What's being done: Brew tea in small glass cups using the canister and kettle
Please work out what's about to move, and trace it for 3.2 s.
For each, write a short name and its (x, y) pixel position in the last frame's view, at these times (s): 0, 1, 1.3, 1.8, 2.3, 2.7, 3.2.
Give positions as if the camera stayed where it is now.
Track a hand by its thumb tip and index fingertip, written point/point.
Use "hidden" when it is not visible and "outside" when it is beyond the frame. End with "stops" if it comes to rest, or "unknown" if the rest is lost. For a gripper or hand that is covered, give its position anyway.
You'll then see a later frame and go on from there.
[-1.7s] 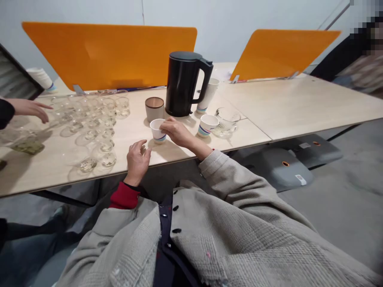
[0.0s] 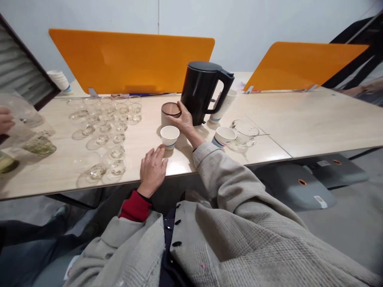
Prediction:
beige tea canister with wooden lid: (171, 114) (173, 152) stops
left hand: (165, 160)/(166, 146) (171, 169)/(161, 148) (176, 163)/(161, 143) (176, 164)/(162, 145) stops
right hand: (165, 116)/(175, 101) (169, 164)/(174, 134) (171, 161)/(173, 132) (171, 160)/(175, 131) (186, 136)/(177, 128) (181, 124)/(169, 132) unknown

